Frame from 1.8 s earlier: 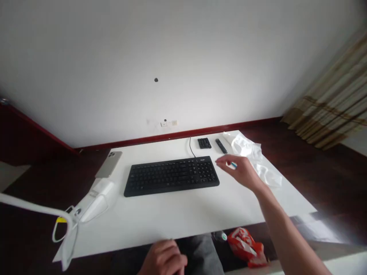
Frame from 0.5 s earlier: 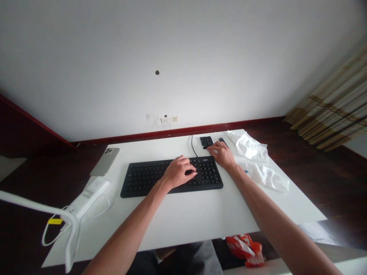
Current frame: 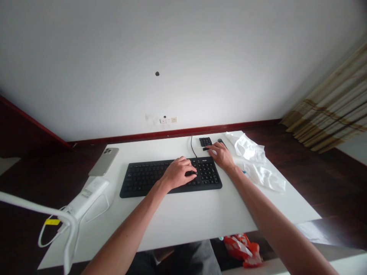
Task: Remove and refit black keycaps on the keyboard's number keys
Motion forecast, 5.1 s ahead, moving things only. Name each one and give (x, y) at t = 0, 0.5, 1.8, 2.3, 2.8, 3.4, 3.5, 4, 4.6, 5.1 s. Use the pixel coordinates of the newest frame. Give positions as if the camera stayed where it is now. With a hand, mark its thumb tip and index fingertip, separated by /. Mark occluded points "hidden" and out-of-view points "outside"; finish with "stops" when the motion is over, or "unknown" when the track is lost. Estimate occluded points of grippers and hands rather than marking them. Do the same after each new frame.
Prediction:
black keycap: (205, 149) (206, 151) (209, 179) (206, 181) (206, 180) (208, 180) (208, 181) stops
left hand: (196, 175)/(197, 173) (197, 181)/(197, 176) (204, 187)/(207, 180) (204, 183)/(204, 180) (204, 180)/(203, 182) (204, 179)/(204, 181) (204, 181)/(203, 182) (203, 183)/(204, 184) stops
right hand: (209, 150)/(206, 147) (209, 152)/(207, 150) (213, 181)/(210, 178) (209, 182)/(207, 181) (211, 182)/(206, 181) (212, 180)/(209, 179) (212, 181)/(210, 179) (212, 182)/(208, 181) (210, 182)/(209, 183) (210, 184)/(209, 185)

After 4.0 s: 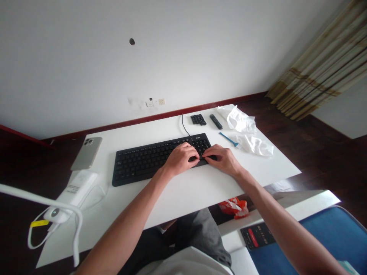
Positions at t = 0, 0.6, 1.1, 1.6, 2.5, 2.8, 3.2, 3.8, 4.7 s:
black keycap: hidden hidden hidden hidden hidden hidden (201, 123) (213, 133) (218, 139)
left hand: (198, 159)/(199, 161) (200, 163)/(200, 160) (200, 160)/(199, 162) (200, 161)/(197, 162) (205, 164)/(205, 160) (202, 159)/(201, 158) (199, 157)/(199, 158) (197, 155)/(198, 158) (200, 160)/(203, 158)
right hand: (207, 158)/(203, 157) (205, 158)/(204, 159) (205, 159)/(204, 161) (206, 160)/(204, 162) (214, 135)/(209, 132) (205, 125)/(199, 122) (207, 126)/(199, 123) (217, 140)/(209, 136) (224, 159)/(219, 156)

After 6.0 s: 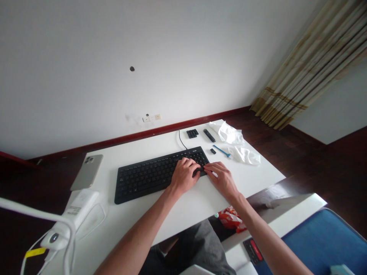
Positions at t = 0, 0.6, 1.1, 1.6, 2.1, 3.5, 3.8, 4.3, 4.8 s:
left hand: (199, 172)/(201, 168) (199, 171)/(201, 168) (199, 172)/(201, 168) (199, 171)/(201, 169) (199, 171)/(201, 169) (201, 173)/(204, 166) (207, 180)/(208, 166) (204, 177)/(207, 168) (201, 173)/(204, 165)
right hand: (206, 171)/(202, 169) (208, 173)/(202, 169) (212, 174)/(203, 168) (206, 169)/(204, 169) (207, 167)/(205, 163) (209, 168)/(204, 166) (212, 159)/(214, 162) (206, 143)/(214, 155) (217, 152)/(214, 149)

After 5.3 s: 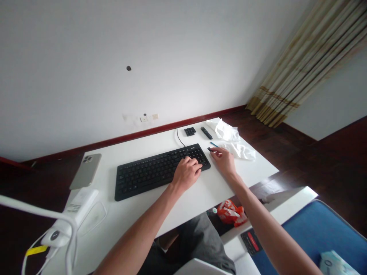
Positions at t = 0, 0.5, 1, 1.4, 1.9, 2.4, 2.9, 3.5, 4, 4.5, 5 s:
black keycap: (209, 149) (207, 160) (205, 162) (205, 162) (206, 160) hidden hidden hidden hidden hidden hidden
black keycap: hidden hidden hidden hidden hidden hidden hidden (195, 132) (205, 143) (205, 147) (204, 153)
left hand: (200, 169)/(203, 167) (199, 169)/(202, 166) (199, 169)/(202, 166) (199, 169)/(202, 165) (204, 171)/(206, 159) (208, 175)/(208, 159) (208, 175)/(207, 160) (208, 174)/(206, 159) (206, 174)/(206, 161) (204, 171)/(203, 154) (198, 165)/(200, 150)
right hand: (212, 153)/(210, 150) (208, 162)/(208, 160) (206, 164)/(205, 161) (207, 164)/(204, 162) (209, 162)/(207, 160) (222, 138)/(231, 152) (205, 126)/(208, 136) (200, 134)/(194, 129) (206, 145)/(204, 143) (208, 150)/(205, 148) (206, 156)/(204, 152)

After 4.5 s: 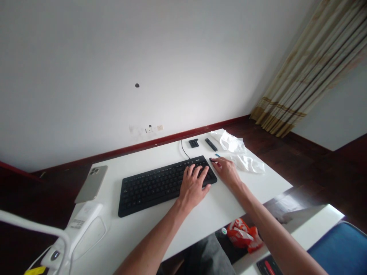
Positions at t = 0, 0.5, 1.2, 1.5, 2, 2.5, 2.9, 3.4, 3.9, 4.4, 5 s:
black keycap: (210, 160) (210, 166) (208, 168) (208, 170) (208, 166) (207, 166) (208, 166) (207, 167) (206, 168) (207, 167) hidden
left hand: (210, 185)/(209, 167) (204, 179)/(205, 163) (199, 177)/(204, 165) (200, 178)/(204, 168) (200, 178)/(204, 168) (200, 178)/(203, 167) (200, 178)/(200, 163) (200, 178)/(201, 164) (200, 178)/(201, 165) (200, 178)/(202, 166) (210, 181)/(208, 165)
right hand: (214, 162)/(210, 160) (211, 169)/(210, 164) (210, 169)/(208, 170) (210, 169)/(209, 170) (210, 168)/(210, 166) (209, 168)/(208, 164) (210, 168)/(207, 163) (209, 169)/(205, 164) (208, 169)/(205, 166) (209, 172)/(206, 164) (213, 155)/(213, 162)

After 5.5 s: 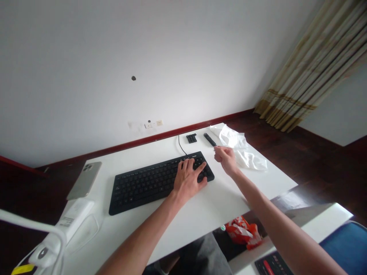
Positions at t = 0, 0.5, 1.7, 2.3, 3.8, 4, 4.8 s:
black keycap: (194, 134) (194, 134) (196, 133) (206, 153) hidden hidden (201, 154)
left hand: (205, 177)/(207, 163) (205, 178)/(206, 163) (206, 177)/(201, 161) (206, 177)/(202, 161) (210, 176)/(204, 157) stops
right hand: (216, 145)/(226, 156) (195, 136)/(204, 145) (197, 135)/(192, 133) (208, 155)/(199, 150) (197, 141)/(207, 142) (200, 134)/(211, 138) (201, 156)/(201, 155)

